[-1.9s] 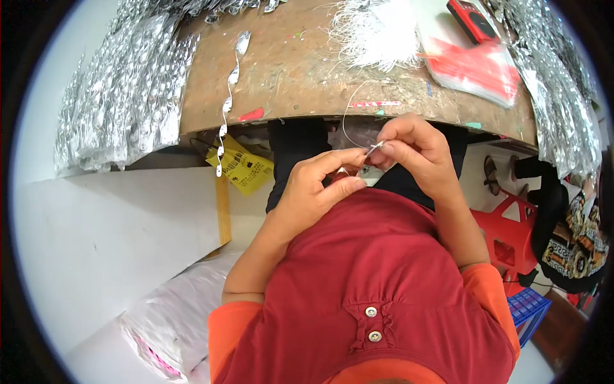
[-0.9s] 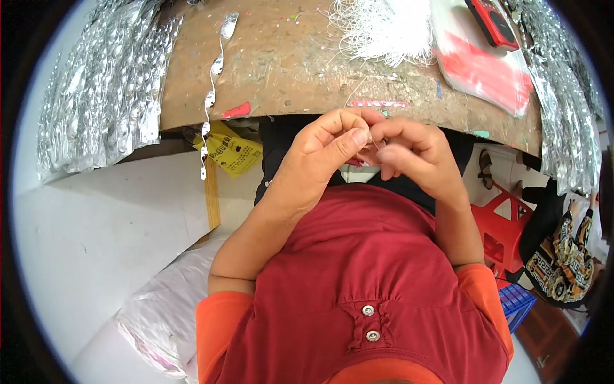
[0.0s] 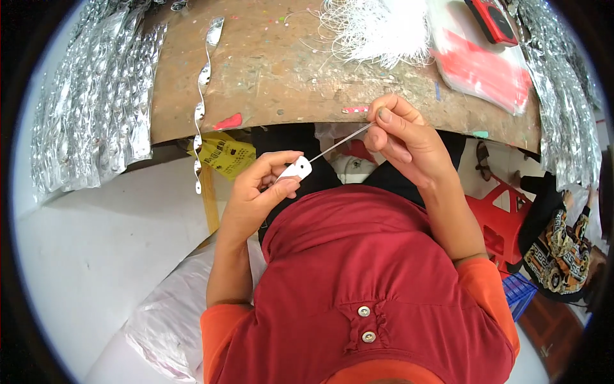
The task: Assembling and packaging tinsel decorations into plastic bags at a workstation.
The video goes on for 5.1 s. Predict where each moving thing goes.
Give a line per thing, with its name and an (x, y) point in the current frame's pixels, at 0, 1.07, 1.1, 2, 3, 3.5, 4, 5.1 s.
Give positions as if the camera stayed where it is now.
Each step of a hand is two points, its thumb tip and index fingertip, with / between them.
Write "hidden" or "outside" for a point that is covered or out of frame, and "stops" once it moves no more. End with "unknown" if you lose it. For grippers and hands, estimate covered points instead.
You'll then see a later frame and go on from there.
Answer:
silver spiral tinsel strip: (286, 177) (258, 190) (258, 190) (263, 184) (265, 184) (255, 190) (261, 190) (253, 192)
thin white string: (341, 143) (353, 146) (353, 146) (354, 136) (348, 148) (354, 145) (357, 146) (369, 144)
left hand: (294, 184)/(297, 156) (334, 162)/(338, 157) (334, 161)/(337, 156) (342, 145)/(349, 140) (341, 150)/(339, 148) (341, 143)/(347, 146) (342, 146)/(346, 144) (343, 159)/(353, 148)
right hand: (382, 110)/(372, 116) (370, 134)/(360, 121) (371, 134)/(360, 119) (364, 137)/(362, 134) (358, 143)/(360, 134) (365, 145)/(362, 138) (358, 150)/(358, 143) (406, 110)/(400, 107)

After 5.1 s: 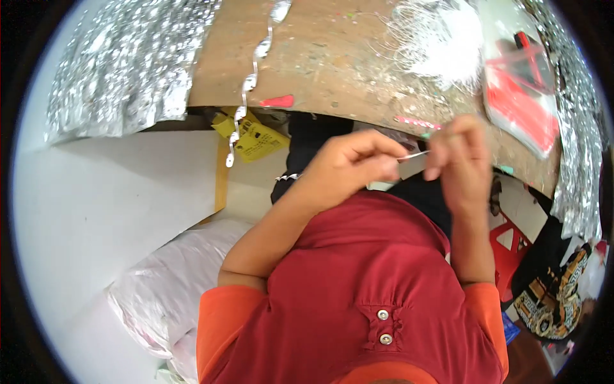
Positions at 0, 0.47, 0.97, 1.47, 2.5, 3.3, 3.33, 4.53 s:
silver spiral tinsel strip: (293, 177) (262, 57) (255, 53) (256, 63) (258, 85) stops
thin white string: (413, 156) hidden hidden hidden (256, 12) stops
silver spiral tinsel strip: hidden hidden hidden hidden (132, 93) (204, 166) (207, 165) (381, 149)
thin white string: hidden hidden hidden hidden hidden (401, 62) (403, 63) (401, 113)
left hand: (389, 164)/(398, 156) (262, 70)/(261, 58) (256, 54)/(256, 46) outside unknown
right hand: (456, 132)/(451, 129) (498, 116)/(494, 100) (473, 114)/(471, 98) (453, 120)/(456, 102) (400, 73)/(393, 64) (416, 68)/(413, 67) (420, 69)/(416, 70) (416, 144)/(411, 115)

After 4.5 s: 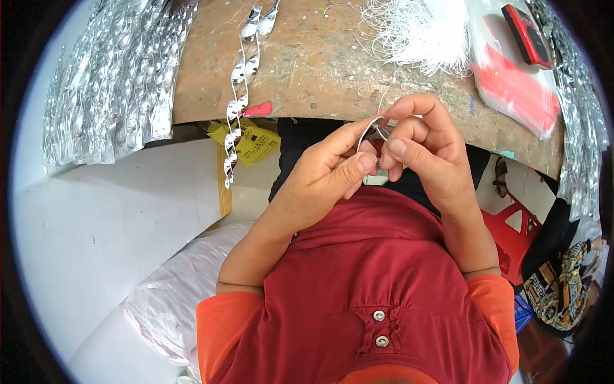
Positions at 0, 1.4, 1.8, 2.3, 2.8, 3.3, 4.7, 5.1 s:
silver spiral tinsel strip: (363, 149) (361, 166) (367, 173) (301, 183) (302, 188) (279, 190) (283, 184) (279, 185)
thin white string: (380, 108) (380, 107) (394, 96) (378, 143) (365, 154) (372, 156) (374, 148) (371, 150)
left hand: (372, 154)/(381, 118) (371, 137)/(376, 138) (387, 139)/(390, 130) (336, 178)/(355, 147) (325, 194)/(334, 159) (361, 164)/(366, 160) (363, 164)/(370, 158) (357, 155)/(363, 147)
right hand: (398, 141)/(392, 109) (394, 147)/(389, 133) (391, 144)/(385, 137) (410, 118)/(399, 124) (397, 122)/(388, 128) (384, 144)/(376, 142) (384, 149)/(381, 143) (382, 151)/(380, 148)

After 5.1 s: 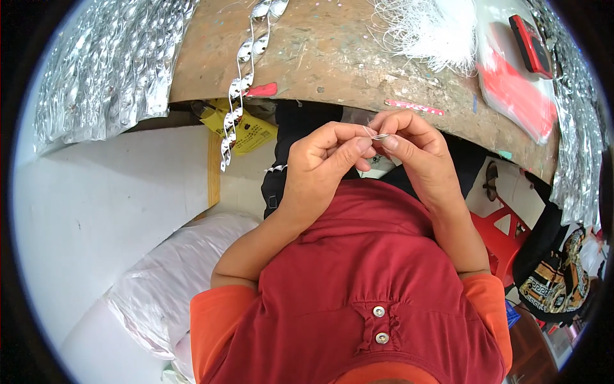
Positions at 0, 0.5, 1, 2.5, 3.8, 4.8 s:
silver spiral tinsel strip: (280, 168) (281, 168) (283, 167) (275, 173) (278, 170) (346, 169)
thin white string: (378, 137) (377, 138) (370, 146) (379, 151) (385, 139) (432, 121)
left hand: (363, 141)/(369, 135) (365, 142)/(368, 138) (364, 149)/(364, 146) (364, 144)/(369, 143) (369, 150)/(371, 145) (368, 178)/(377, 153)
right hand: (389, 139)/(387, 136) (387, 143)/(384, 139) (383, 142)/(385, 134) (390, 139)/(387, 130) (398, 142)/(398, 133) (472, 85)/(471, 78)

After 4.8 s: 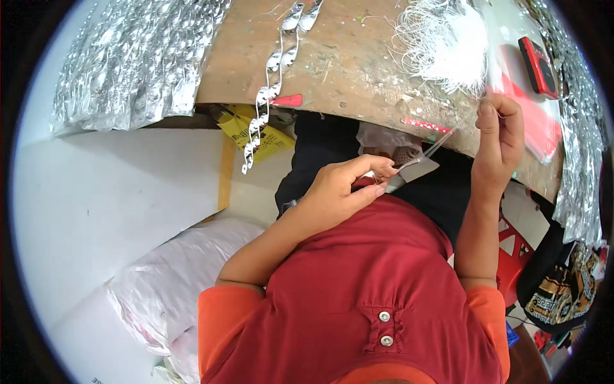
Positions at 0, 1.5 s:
silver spiral tinsel strip: (360, 181) (254, 79)
left hand: (381, 189)/(391, 167) outside
right hand: (481, 107)/(479, 100) (432, 119)/(432, 115)

